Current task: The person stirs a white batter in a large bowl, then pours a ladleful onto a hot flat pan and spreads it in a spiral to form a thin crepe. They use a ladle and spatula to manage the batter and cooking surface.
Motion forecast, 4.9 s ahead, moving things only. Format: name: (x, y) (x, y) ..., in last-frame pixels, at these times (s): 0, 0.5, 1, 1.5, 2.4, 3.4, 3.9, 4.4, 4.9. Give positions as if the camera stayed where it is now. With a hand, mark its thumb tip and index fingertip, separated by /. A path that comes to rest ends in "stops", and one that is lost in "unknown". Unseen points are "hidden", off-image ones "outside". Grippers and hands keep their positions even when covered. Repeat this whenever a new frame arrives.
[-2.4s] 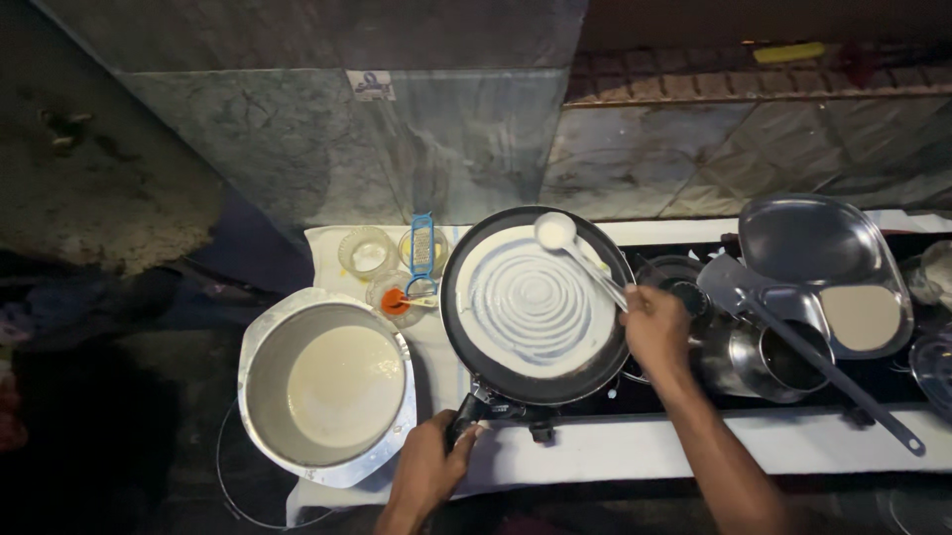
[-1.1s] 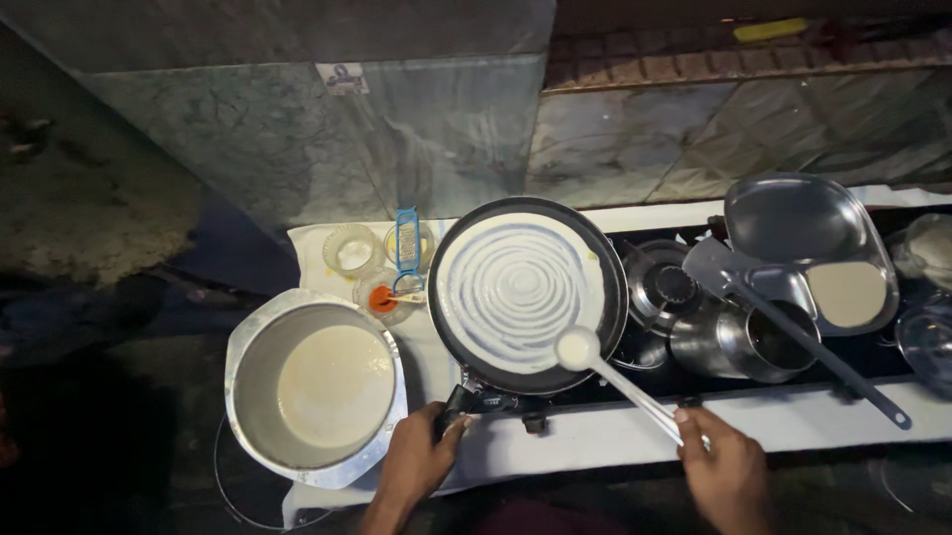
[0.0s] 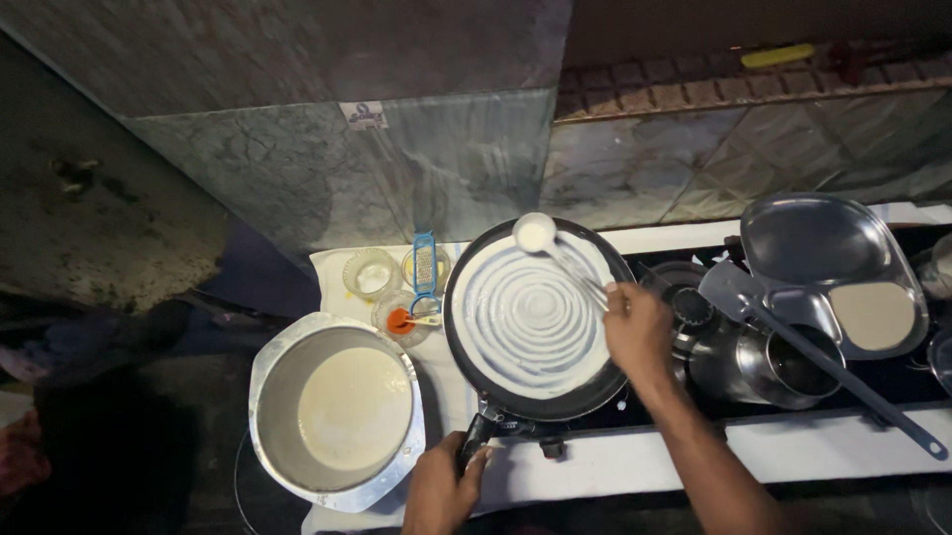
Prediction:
small steel ladle: (568, 265) (512, 335) (599, 427) (671, 372) (519, 334) (594, 280) (557, 284) (611, 318) (631, 354)
left hand: (486, 451)/(472, 448) (486, 449)/(470, 454) (486, 444)/(468, 444) (486, 447)/(468, 446) (487, 445)/(470, 452) (487, 441)/(471, 445) (488, 441)/(470, 450) (492, 441)/(471, 447) (558, 458)/(548, 472)
right hand: (612, 285)/(610, 288) (558, 347)/(561, 353) (655, 456)/(656, 453) (720, 407)/(716, 416) (571, 350)/(570, 352) (625, 319)/(619, 308) (588, 312)/(583, 310) (647, 365)/(641, 355) (676, 394)/(670, 391)

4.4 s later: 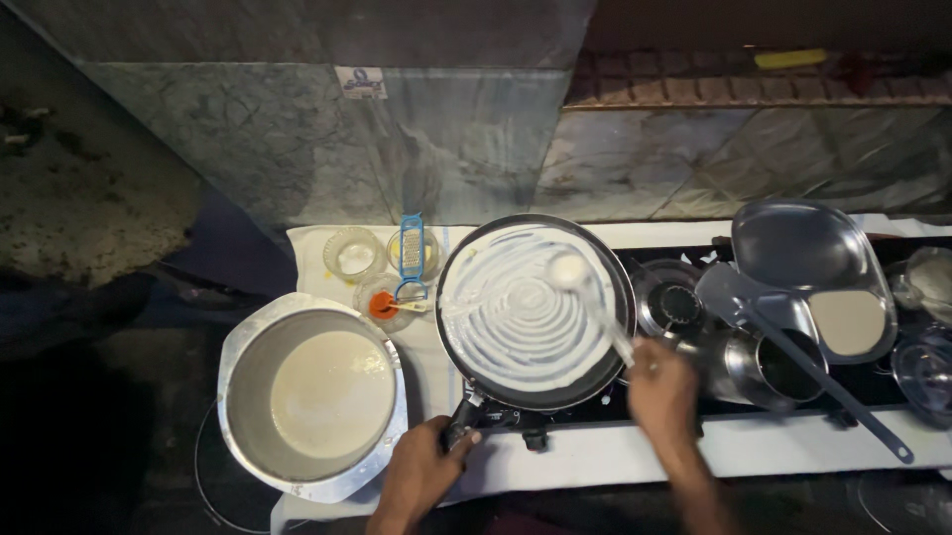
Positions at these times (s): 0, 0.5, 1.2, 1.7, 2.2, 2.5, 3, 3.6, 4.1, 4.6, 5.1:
small steel ladle: (601, 312) (617, 348) (570, 396) (379, 391) (368, 409) (371, 412) (384, 421) stops
long steel spatula: (800, 358) (800, 358) (800, 358) (800, 358) (800, 358) (800, 358) (800, 358) (788, 357) (950, 422) (876, 384) (852, 381)
left hand: (476, 432)/(454, 437) (541, 449)/(529, 463) (540, 444)/(528, 460) (534, 450)/(524, 425) outside (459, 483)/(467, 480) (619, 387)/(613, 369) (729, 379)/(713, 362) (711, 360)/(694, 344) (733, 383)/(715, 343) (712, 379)/(696, 344)
right hand: (632, 359)/(626, 349) (659, 388)/(652, 385) (624, 425)/(614, 434) (407, 391)/(407, 392) (374, 440)/(393, 429) (404, 421)/(419, 418) (760, 361)/(764, 341) (824, 393)/(836, 374) outside (916, 387)/(925, 371) (928, 378)/(915, 368)

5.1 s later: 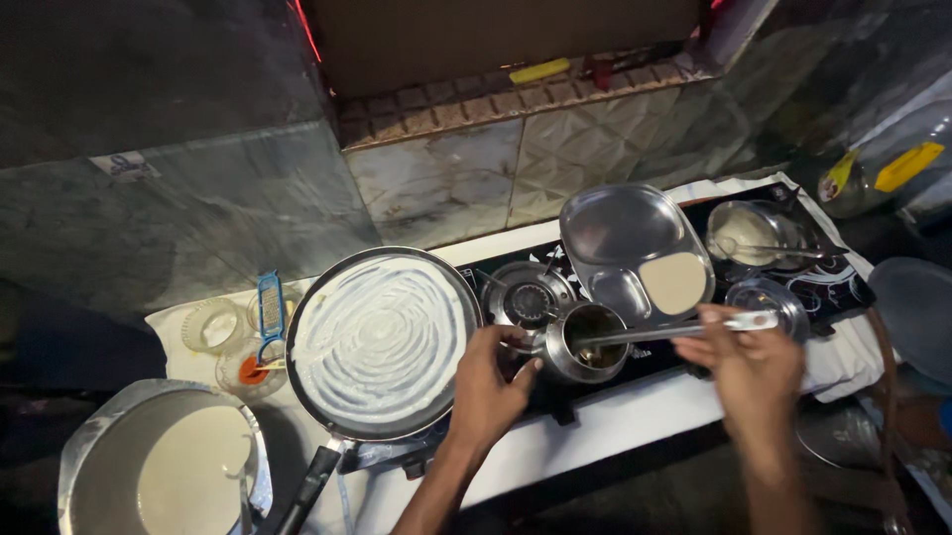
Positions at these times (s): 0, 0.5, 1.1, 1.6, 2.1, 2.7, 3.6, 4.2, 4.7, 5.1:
long steel spatula: (662, 333) (699, 359) (689, 336) (578, 268) (451, 237) (480, 363) (461, 309) (489, 310) (499, 311) (545, 304)
left hand: (538, 363)/(518, 334) (509, 357)/(494, 335) (466, 352)/(458, 337) (337, 371)/(332, 360) (290, 401)/(285, 389) (291, 393)/(285, 383) (430, 472)/(414, 493) (439, 473)/(422, 472) (338, 450)/(329, 471) (324, 446)/(303, 448)
right hand: (710, 315)/(705, 308) (795, 363)/(779, 365) (779, 351)/(772, 346) (665, 269)/(655, 268) (509, 229)/(509, 227) (548, 357)/(547, 355) (524, 325)/(528, 324) (555, 323)/(558, 323) (558, 316)/(560, 317) (605, 313)/(604, 309)

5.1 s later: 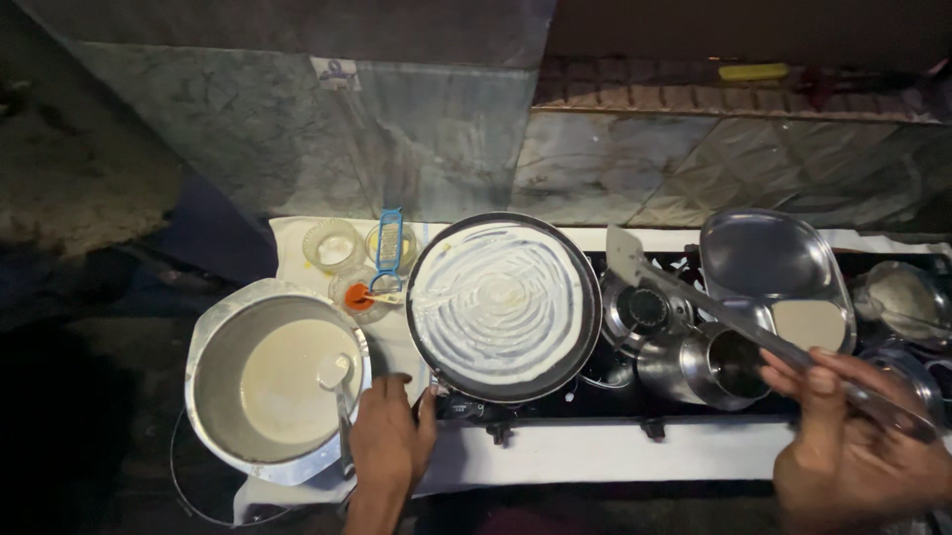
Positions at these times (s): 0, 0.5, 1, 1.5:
long steel spatula: (736, 322) (898, 377) (868, 418) (800, 385)
left hand: (431, 388)/(409, 383) (633, 326)/(622, 321) (707, 324)/(702, 314) (711, 329)/(703, 323)
right hand: (819, 353)/(812, 348) outside outside (841, 384)/(832, 376)

